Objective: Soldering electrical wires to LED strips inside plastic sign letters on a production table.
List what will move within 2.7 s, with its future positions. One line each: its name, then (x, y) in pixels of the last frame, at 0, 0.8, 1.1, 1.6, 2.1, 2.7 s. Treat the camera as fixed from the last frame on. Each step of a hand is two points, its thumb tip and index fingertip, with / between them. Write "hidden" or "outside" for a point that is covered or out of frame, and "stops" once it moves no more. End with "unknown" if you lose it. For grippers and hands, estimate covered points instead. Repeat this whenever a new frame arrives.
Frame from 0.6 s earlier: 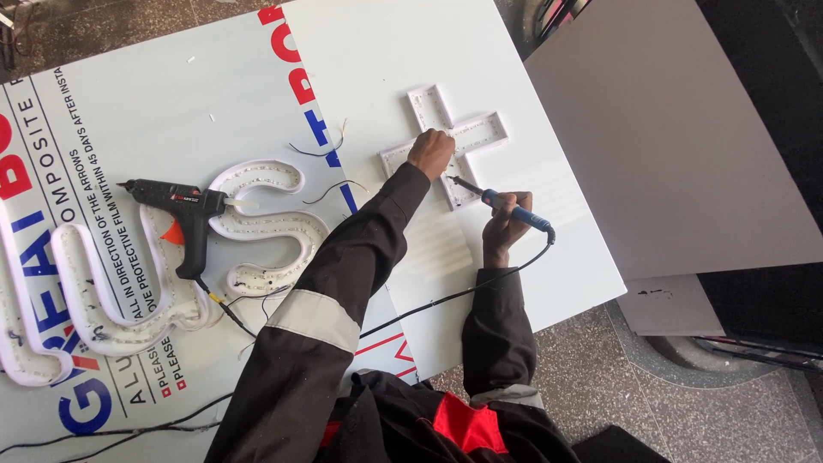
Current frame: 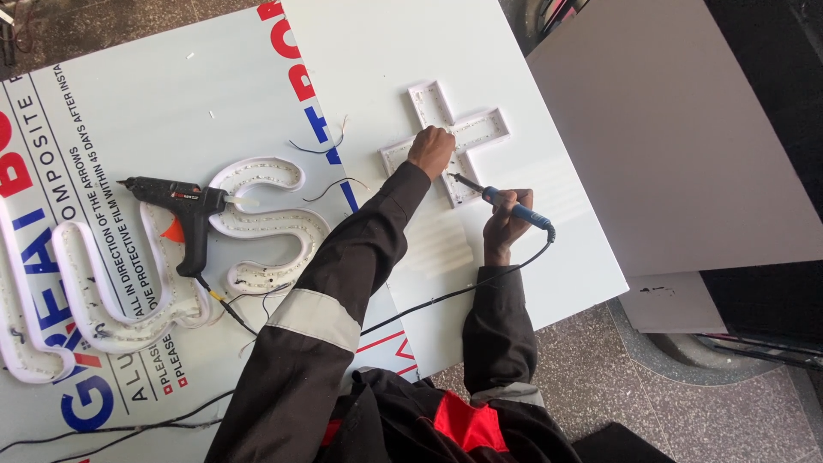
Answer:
left hand: (445, 160)/(442, 153) (443, 151)/(442, 151) (443, 148)/(442, 151) (443, 147)/(442, 151) (438, 144)/(437, 150) (361, 338)/(361, 322)

